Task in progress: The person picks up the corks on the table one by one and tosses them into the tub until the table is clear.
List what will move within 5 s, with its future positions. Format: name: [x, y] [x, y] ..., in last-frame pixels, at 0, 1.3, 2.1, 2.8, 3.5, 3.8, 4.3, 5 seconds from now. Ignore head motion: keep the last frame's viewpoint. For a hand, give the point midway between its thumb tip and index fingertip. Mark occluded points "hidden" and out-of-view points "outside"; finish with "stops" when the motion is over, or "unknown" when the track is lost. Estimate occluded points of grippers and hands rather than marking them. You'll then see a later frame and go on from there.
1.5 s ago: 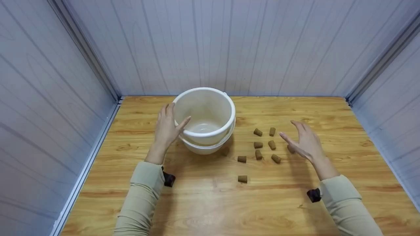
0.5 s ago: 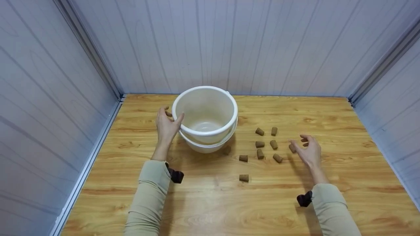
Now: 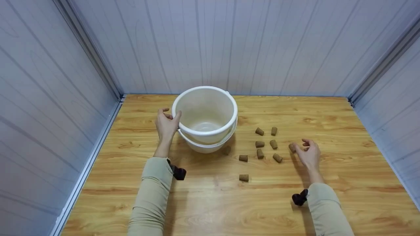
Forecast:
brown cork: [292, 148] [293, 147] [293, 147] [292, 147] [292, 146] [289, 144] [283, 140] [271, 134]
right hand: [296, 140] [293, 148] [292, 148] [292, 149] [292, 147] [288, 146] [282, 142] [270, 136]

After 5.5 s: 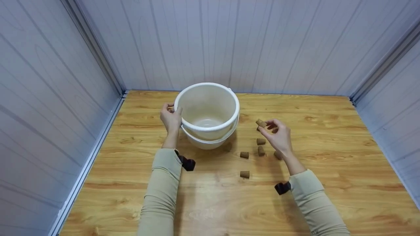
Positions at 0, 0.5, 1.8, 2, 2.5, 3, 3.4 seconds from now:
brown cork: [261, 123] [251, 115] [227, 101] [225, 101] hidden hidden hidden
right hand: [260, 125] [250, 117] [226, 103] [224, 102] [223, 101] [229, 102] [236, 108]

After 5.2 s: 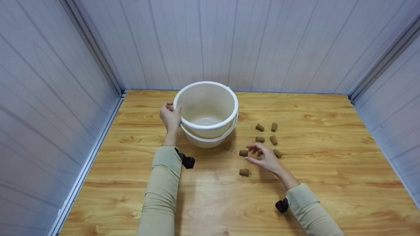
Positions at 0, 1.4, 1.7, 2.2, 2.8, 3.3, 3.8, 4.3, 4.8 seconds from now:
brown cork: [244, 172] [244, 172] [244, 172] [244, 172] [245, 171] [243, 165] [243, 152] [240, 138] [233, 123]
right hand: [245, 152] [242, 170] [243, 171] [244, 172] [244, 171] [243, 165] [243, 152] [239, 138] [233, 124]

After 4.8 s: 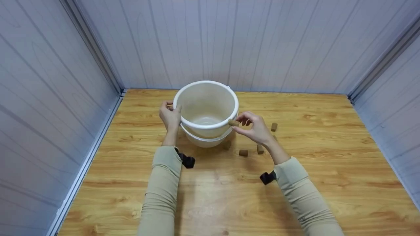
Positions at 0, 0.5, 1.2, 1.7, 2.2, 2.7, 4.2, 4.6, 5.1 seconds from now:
brown cork: [234, 123] [225, 112] [219, 105] hidden hidden hidden hidden hidden hidden
right hand: [233, 124] [225, 113] [218, 106] [219, 104] [225, 105] [235, 109] [266, 139] [271, 142] [274, 146]

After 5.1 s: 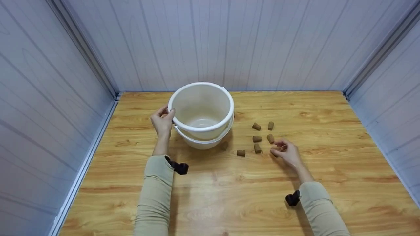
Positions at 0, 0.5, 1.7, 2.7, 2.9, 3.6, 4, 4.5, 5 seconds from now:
brown cork: [274, 152] [274, 151] [275, 152] [269, 143] [267, 140] [258, 129] [250, 123] [239, 116] [227, 109]
right hand: [271, 145] [272, 148] [273, 151] [267, 143] [265, 140] [256, 130] [248, 123] [237, 115] [224, 109]

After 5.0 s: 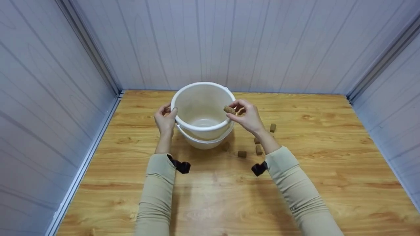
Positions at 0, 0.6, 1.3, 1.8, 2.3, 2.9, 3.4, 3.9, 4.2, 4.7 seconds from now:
brown cork: [229, 109] [220, 108] [205, 117] [195, 123] stops
right hand: [226, 110] [217, 108] [216, 107] [223, 108] [234, 116] [241, 127] [255, 129] [266, 130] [269, 133] [271, 135]

